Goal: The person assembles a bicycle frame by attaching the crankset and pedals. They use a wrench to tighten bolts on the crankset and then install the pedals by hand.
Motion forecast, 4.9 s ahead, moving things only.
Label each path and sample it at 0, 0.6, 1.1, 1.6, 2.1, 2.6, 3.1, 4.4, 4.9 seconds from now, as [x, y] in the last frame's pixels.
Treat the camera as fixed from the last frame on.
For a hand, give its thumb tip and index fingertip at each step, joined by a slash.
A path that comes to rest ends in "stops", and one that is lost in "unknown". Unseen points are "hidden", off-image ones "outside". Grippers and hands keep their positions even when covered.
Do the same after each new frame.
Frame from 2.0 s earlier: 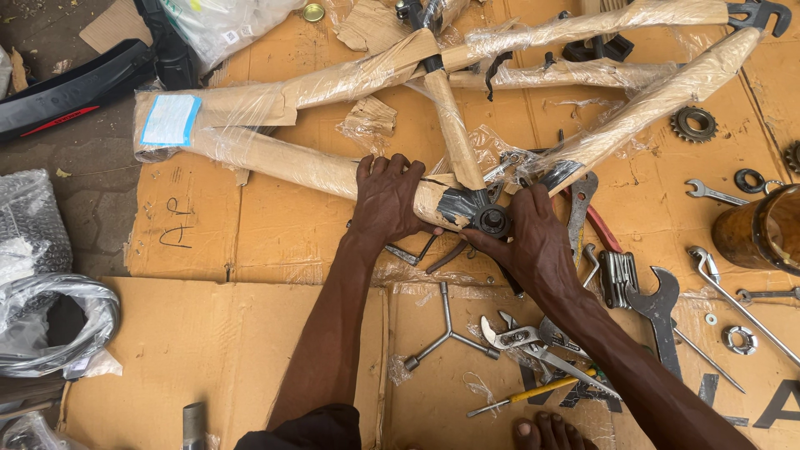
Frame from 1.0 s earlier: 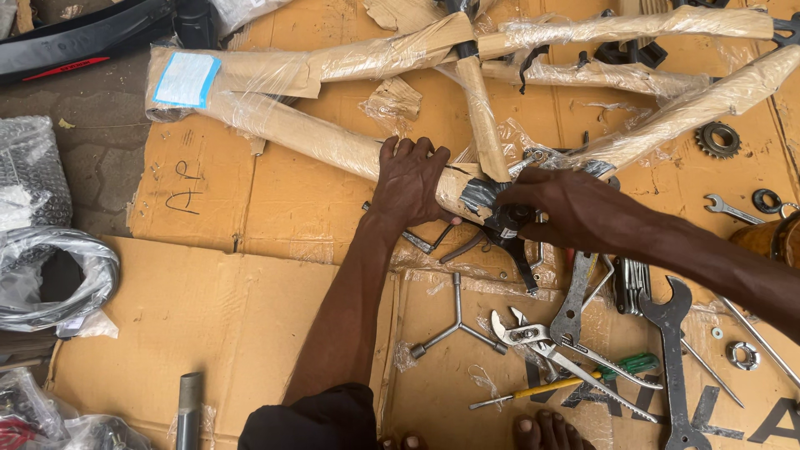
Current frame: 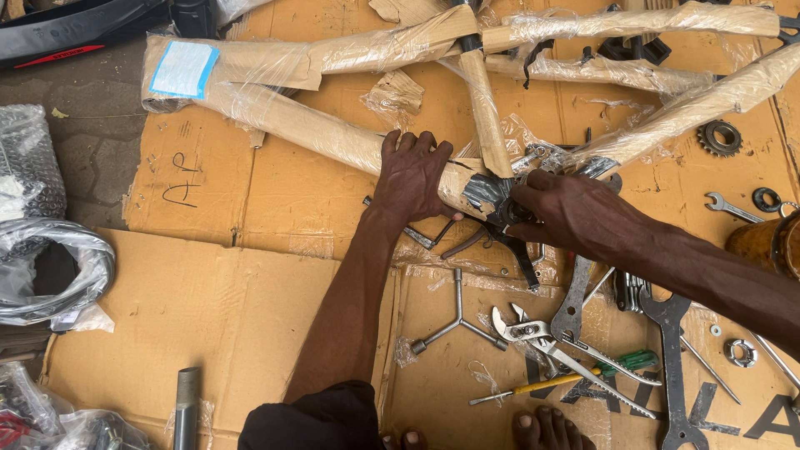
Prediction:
right hand: [515, 234]/[521, 206] [512, 235]/[520, 211] [530, 226]/[493, 207] [517, 234]/[518, 212] [511, 234]/[527, 209] [500, 238]/[541, 216] [503, 229]/[544, 216] [500, 228]/[542, 216] [516, 242]/[515, 185]

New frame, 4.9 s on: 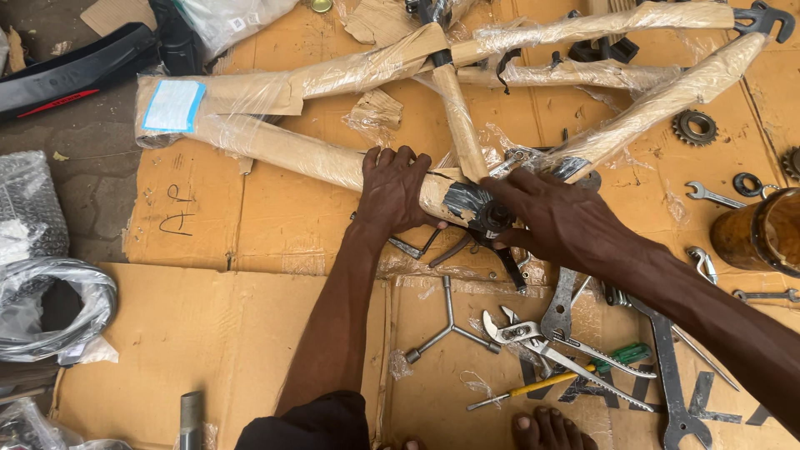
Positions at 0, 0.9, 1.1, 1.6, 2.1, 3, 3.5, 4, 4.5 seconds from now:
silver groove-joint pliers: [545, 349] [545, 349] [545, 349] [545, 349] [545, 349] [574, 331] [588, 241] [573, 260] [591, 260]
left hand: [445, 234]/[423, 166] [447, 234]/[425, 166] [447, 233]/[427, 165] [445, 233]/[425, 167] [446, 233]/[426, 166] [460, 161]/[454, 169] [580, 248]/[542, 216] [575, 258]/[553, 229] [512, 198]/[509, 197]
right hand: [491, 241]/[487, 187] [518, 244]/[519, 209] [504, 242]/[480, 202] [496, 231]/[497, 207] [503, 242]/[494, 214] [602, 371]/[597, 361] [605, 298]/[596, 271] [579, 313]/[563, 301] [596, 318]/[573, 312]

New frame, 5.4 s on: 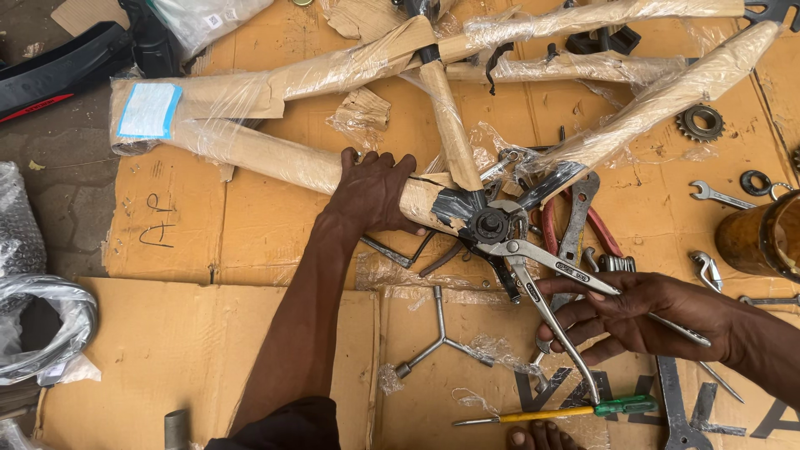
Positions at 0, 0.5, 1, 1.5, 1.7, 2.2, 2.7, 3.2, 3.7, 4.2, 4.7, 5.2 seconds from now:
silver groove-joint pliers: [540, 269] [527, 281] [541, 271] [527, 275] [523, 278] [486, 285] [495, 281] [521, 274] [516, 279] [514, 312] [512, 364] [512, 364]
dark steel punch rod: [385, 251] [385, 251] [385, 251] [385, 251] [385, 251] [385, 251] [385, 251] [385, 251] [385, 251] [385, 251] [385, 251] [373, 240]
large black flat wrench: [670, 381] [670, 381] [670, 381] [670, 381] [670, 381] [670, 381] [670, 381] [670, 381] [670, 381] [670, 381] [670, 381] [706, 402]
left hand: [422, 244]/[410, 175] [434, 244]/[406, 179] [433, 243]/[408, 176] [433, 244]/[408, 176] [433, 244]/[408, 179] [431, 244]/[405, 179] [433, 243]/[408, 179] [434, 241]/[409, 176] [433, 240]/[408, 177] [439, 234]/[414, 160] [375, 243]/[356, 258] [370, 223]/[372, 233]
right hand: [586, 297]/[536, 290] [545, 326]/[511, 321] [568, 316]/[530, 303] [554, 311]/[506, 305] [541, 303]/[493, 318] [473, 311]/[444, 318] [491, 314]/[453, 304] [529, 292]/[502, 331] [510, 314]/[513, 336] [512, 360]/[514, 361] [621, 362]/[628, 346] [656, 392]/[677, 364]

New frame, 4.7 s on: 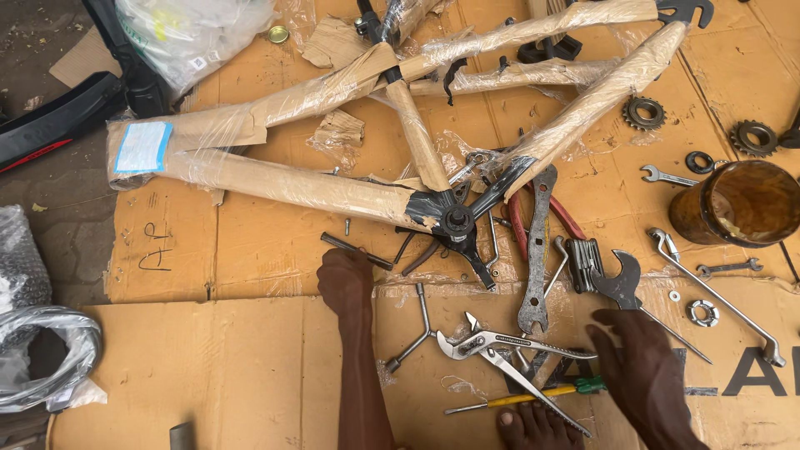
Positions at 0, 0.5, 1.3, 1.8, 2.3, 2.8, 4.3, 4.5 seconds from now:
dark steel punch rod: [356, 251] [353, 231] [494, 159] [520, 153] [541, 174] [531, 168] [541, 177] [542, 177]
large black flat wrench: [628, 304] [642, 340] [642, 317] [627, 278] [650, 211] [618, 206] [771, 150] [716, 218]
left hand: [363, 247]/[347, 262] [356, 227]/[359, 237] [497, 163]/[500, 165] [523, 178]/[521, 166] [535, 203]/[534, 185] [528, 192]/[527, 186] [538, 198]/[535, 194] [541, 199]/[536, 197]
right hand: [592, 331]/[598, 317] [633, 360]/[650, 334] [634, 341]/[625, 320] [606, 306]/[610, 272] [627, 244]/[635, 210] [618, 244]/[620, 231] [691, 197]/[683, 193] [713, 176]/[715, 185]

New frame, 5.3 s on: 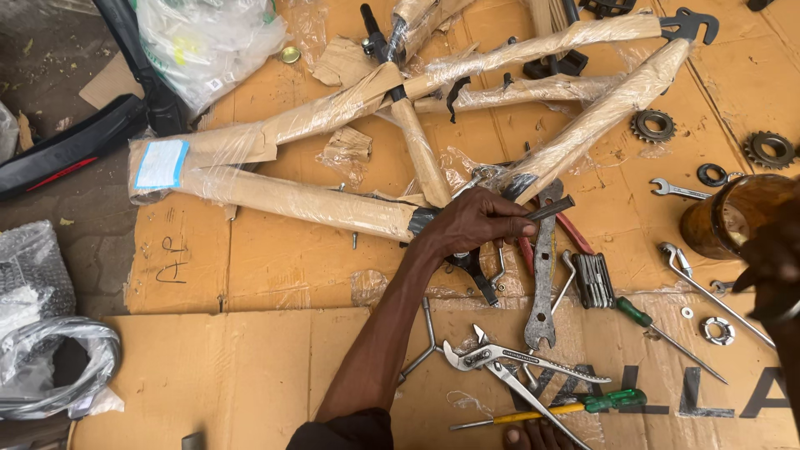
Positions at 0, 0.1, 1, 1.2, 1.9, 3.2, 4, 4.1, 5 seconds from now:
dark steel punch rod: [538, 214] [538, 212] [541, 224] [531, 218] [525, 223] [524, 211] [566, 300] stops
large black flat wrench: [775, 306] [775, 260] [761, 296] [599, 287] [582, 286] [621, 304] [605, 360] stops
left hand: [534, 233]/[535, 228] [534, 231]/[534, 227] [536, 242]/[536, 241] [531, 241]/[531, 239] [525, 239]/[529, 234] [528, 229]/[520, 231] [392, 242]/[390, 248] [422, 261]/[437, 277] [481, 268]/[473, 271]
right hand: [734, 209]/[727, 224] [683, 235]/[679, 248] [699, 261]/[710, 254] [578, 315]/[571, 309] [572, 315]/[573, 323] [586, 323]/[603, 332] [705, 265]/[708, 256] [696, 265]/[700, 256] [601, 258]/[606, 250]

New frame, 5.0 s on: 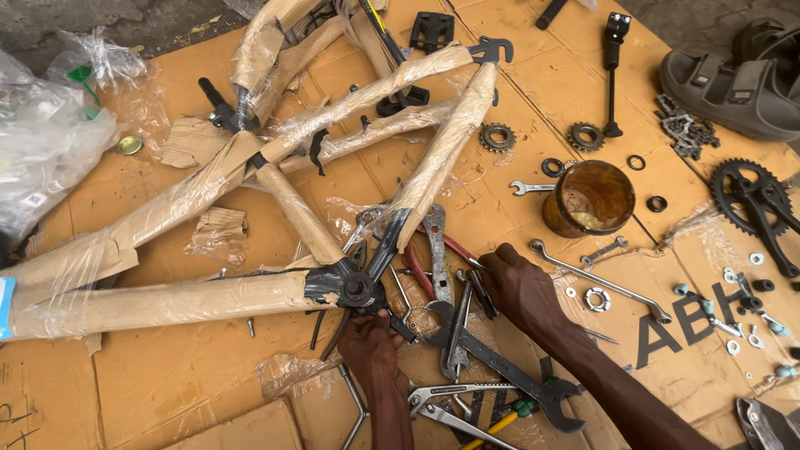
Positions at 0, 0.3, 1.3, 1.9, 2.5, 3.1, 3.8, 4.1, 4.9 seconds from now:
black crank arm: [764, 230] [764, 230] [642, 253] [373, 357] [306, 324] [327, 252] [342, 230] [331, 228] [331, 228]
small silver cotter pin with nut: hidden hidden hidden hidden hidden [480, 265] [434, 278] [426, 284] [418, 283]
left hand: [384, 310]/[378, 315] [382, 306]/[379, 313] [377, 310]/[356, 312] [360, 288]/[358, 287] [357, 278]/[360, 273] [364, 287]/[356, 219] [373, 246]/[343, 215] [414, 283]/[415, 281] [400, 284]/[403, 281]
right hand: [481, 273]/[484, 264] [578, 259]/[577, 255] [629, 270]/[610, 243] [378, 341]/[358, 355] [511, 282]/[506, 275] [492, 266]/[495, 262] [449, 271]/[445, 272] [438, 286]/[437, 282] [432, 270]/[417, 278]

